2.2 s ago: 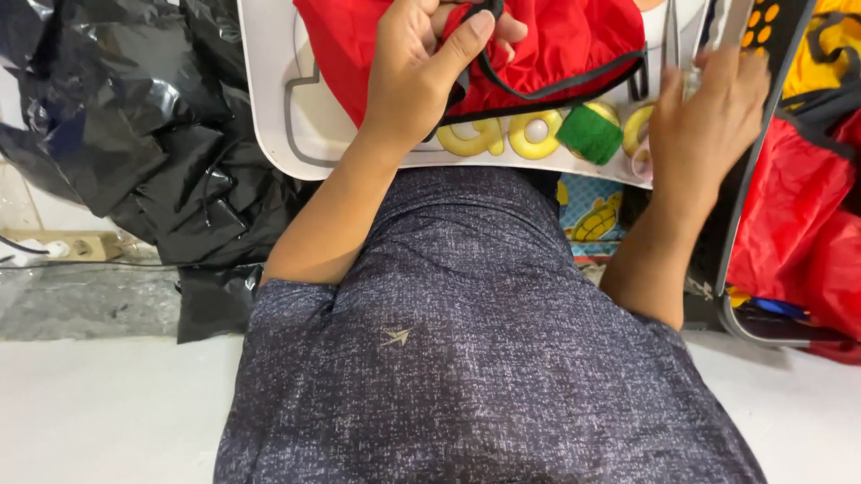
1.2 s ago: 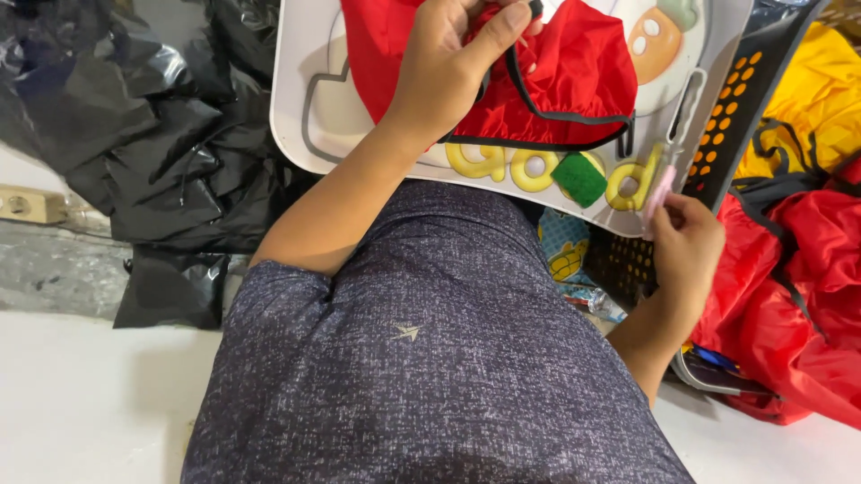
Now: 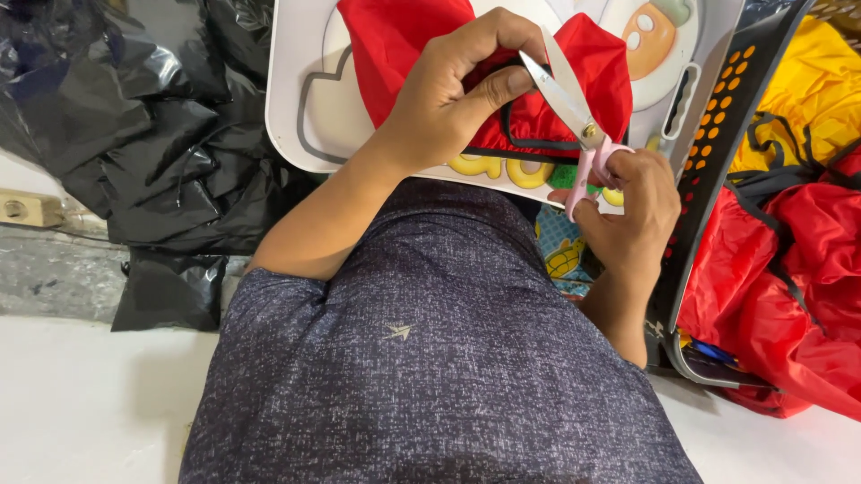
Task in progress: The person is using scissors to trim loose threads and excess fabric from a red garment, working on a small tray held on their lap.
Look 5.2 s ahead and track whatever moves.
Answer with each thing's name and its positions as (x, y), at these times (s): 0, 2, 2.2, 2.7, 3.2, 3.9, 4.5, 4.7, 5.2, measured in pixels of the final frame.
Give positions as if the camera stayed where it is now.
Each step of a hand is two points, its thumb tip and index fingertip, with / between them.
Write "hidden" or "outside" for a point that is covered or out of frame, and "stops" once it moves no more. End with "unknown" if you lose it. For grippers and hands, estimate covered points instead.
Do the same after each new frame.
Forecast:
red garment with black trim: (504, 83) (568, 78) (567, 65) (618, 95) (608, 67) (599, 93) (620, 105) (623, 108) (641, 121)
pink-handled scissors: (589, 133) (666, 163) (672, 161) hidden hidden (763, 179) stops
left hand: (534, 81)/(540, 65) outside outside (687, 50)/(659, 60) (649, 21)/(686, 12) (648, 41)/(636, 59) (679, 55)/(679, 70) (700, 43)/(691, 65) (696, 94)/(727, 69)
right hand: (559, 188)/(609, 167) (622, 207)/(652, 219) (637, 213)/(657, 221) (674, 109)/(783, 65) (750, 46)/(735, 40) (717, 61)/(707, 58) (659, 63)/(698, 56) (677, 76)/(701, 55) (684, 81)/(694, 78)

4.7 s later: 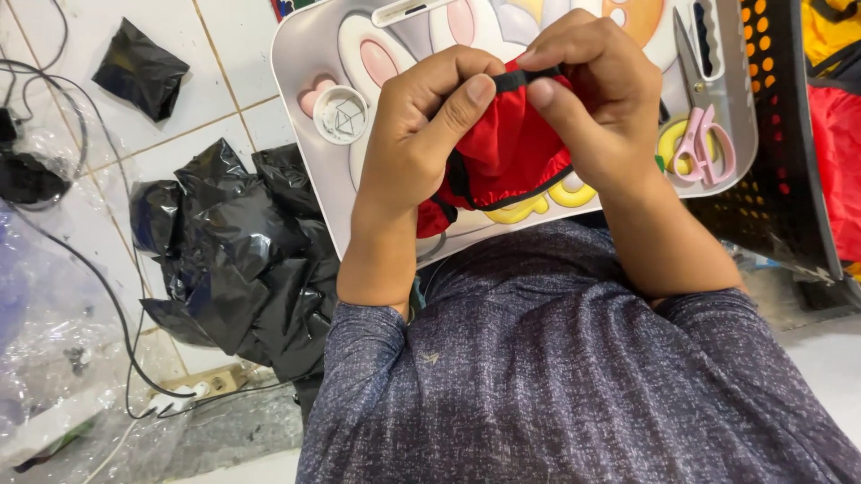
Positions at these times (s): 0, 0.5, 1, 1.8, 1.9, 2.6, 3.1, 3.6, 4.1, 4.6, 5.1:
red garment with black trim: (495, 140) (510, 142) (504, 140) (505, 147) (505, 147) (506, 118) (486, 138) (478, 142) (454, 153) stops
pink-handled scissors: (700, 91) (700, 91) (700, 91) (700, 91) (700, 91) (700, 91) (697, 98) (780, 66) (596, 124) (583, 138) (590, 140)
left hand: (486, 87)/(510, 91) (525, 106)/(526, 84) (503, 81)/(513, 70) (510, 84)/(514, 74) (508, 85)/(515, 77) (447, 54)/(461, 27) (466, 69)/(488, 58) (486, 69)/(499, 71) (500, 95)/(503, 96) (515, 126)/(530, 103) (522, 128)/(539, 103)
right hand: (536, 88)/(536, 67) (532, 93)/(537, 87) (514, 92)/(527, 80) (530, 65)/(531, 81) (530, 73)/(525, 80) (712, 58)/(725, 56) (694, 165)/(728, 163) (742, 139)/(768, 108) (580, 221)/(637, 142) (579, 211)/(629, 156) (585, 206)/(639, 163)

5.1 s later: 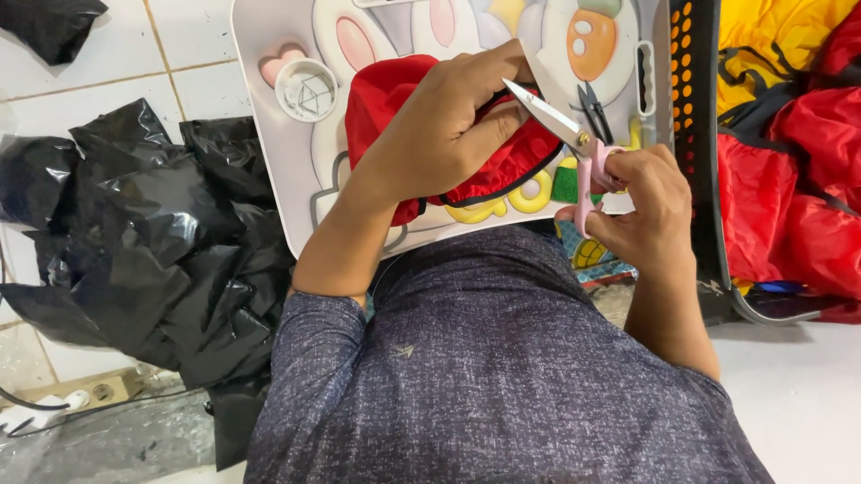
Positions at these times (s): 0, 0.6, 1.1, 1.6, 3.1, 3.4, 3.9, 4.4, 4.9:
red garment with black trim: (455, 132) (457, 131) (467, 137) (468, 138) (473, 140) (473, 140) (478, 137) (482, 139) (514, 133)
pink-handled scissors: (583, 140) (582, 138) (581, 143) (582, 140) (584, 144) (585, 142) (592, 132) (589, 135) (678, 108)
left hand: (525, 120)/(547, 97) (519, 115)/(545, 96) (517, 120)/(537, 108) (515, 118)/(531, 104) (514, 120)/(523, 108) (510, 118)/(531, 99) (524, 106)/(539, 100) (521, 112)/(541, 94) (512, 92)/(522, 64)
right hand: (552, 210)/(604, 174) (555, 211)/(598, 167) (553, 217)/(593, 176) (561, 207)/(595, 176) (562, 217)/(592, 182) (566, 211)/(592, 173) (557, 209)/(595, 176) (563, 212)/(593, 178) (643, 175)/(677, 166)

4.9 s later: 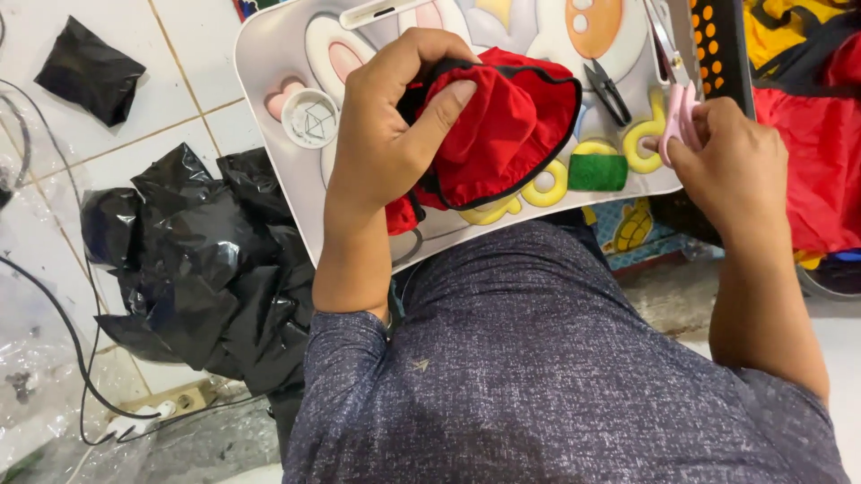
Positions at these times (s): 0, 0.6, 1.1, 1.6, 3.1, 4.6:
red garment with black trim: (478, 132) (459, 132) (456, 131) (456, 123) (477, 125) (446, 138)
pink-handled scissors: (675, 67) (661, 86) (618, 103) stops
left hand: (469, 91)/(471, 61) (457, 106)/(470, 87) (478, 109)/(479, 85) (485, 112)/(465, 72) (462, 118)/(474, 51) (457, 128)/(453, 101)
right hand: (662, 140)/(702, 125) (676, 151)/(696, 147) (590, 105)/(605, 71) (554, 43)/(573, 76) (517, 33)/(534, 30) (476, 134)/(480, 82)

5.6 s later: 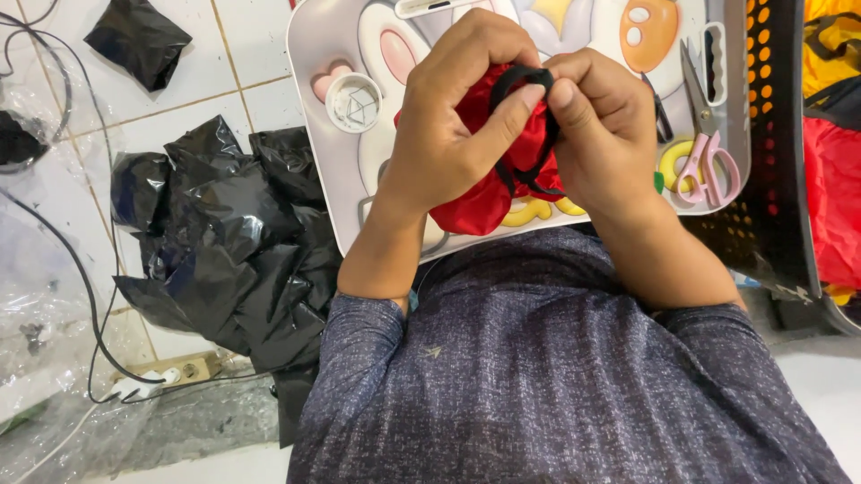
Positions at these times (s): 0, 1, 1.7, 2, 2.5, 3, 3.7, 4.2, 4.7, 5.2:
red garment with black trim: (498, 141) (498, 119) (489, 127) (493, 128) (485, 137) (486, 139) (487, 141) (489, 139) (481, 117) (453, 91)
pink-handled scissors: (705, 116) (704, 119) (723, 108) (767, 83) (616, 116) (601, 121) (605, 121) (620, 115) (637, 129) (628, 154)
left hand: (537, 96)/(536, 74) (480, 60)/(481, 43) (481, 58)/(490, 48) (494, 65)/(505, 53) (511, 82)/(523, 74) (513, 91)/(528, 80) (517, 92)/(536, 72) (521, 92)/(534, 77) (519, 94)/(508, 67) (514, 97)/(510, 114)
right hand: (557, 94)/(541, 94) (709, 166)/(728, 180) (715, 184)/(738, 178) (699, 188)/(722, 141) (579, 203)/(632, 147) (585, 187)/(635, 147) (603, 162)/(637, 142) (609, 142)/(653, 150) (615, 232)/(632, 168) (613, 243)/(652, 194)

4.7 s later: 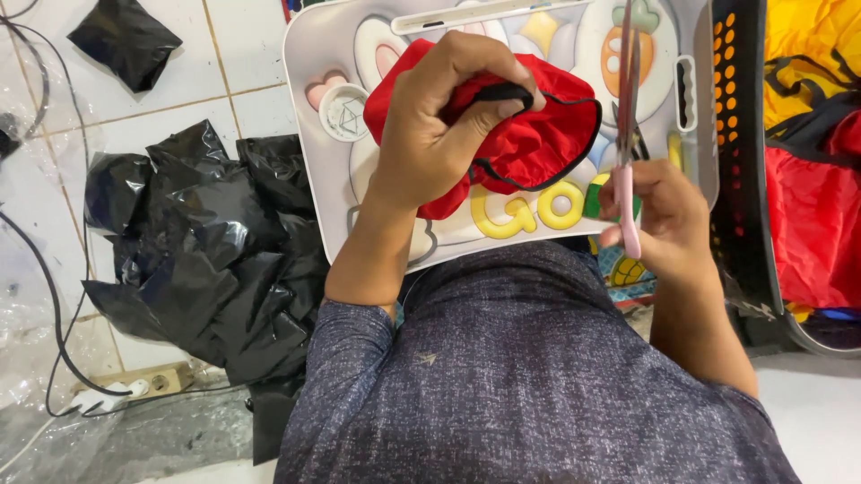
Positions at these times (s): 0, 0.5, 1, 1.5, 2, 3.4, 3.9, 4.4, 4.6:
red garment with black trim: (487, 124) (462, 97) (462, 94) (463, 92) (461, 97) (501, 114) (500, 102) (528, 100) (531, 98)
pink-handled scissors: (626, 145) (616, 169) (614, 173) (616, 171) (605, 171) (677, 141) stops
left hand: (523, 104)/(517, 77) (520, 106)/(516, 122) (528, 114)/(522, 132) (529, 111)/(523, 134) (519, 108)/(513, 125) (499, 98)/(507, 81) (543, 147)/(546, 120) (505, 102)/(501, 105) (519, 103)/(524, 97)
right hand: (602, 242)/(618, 183) (598, 253)/(635, 208) (620, 245)/(645, 203) (617, 229)/(647, 202) (590, 250)/(630, 201) (679, 203)/(697, 196) (533, 155)/(567, 124) (576, 126)/(600, 128) (584, 120)/(601, 106)

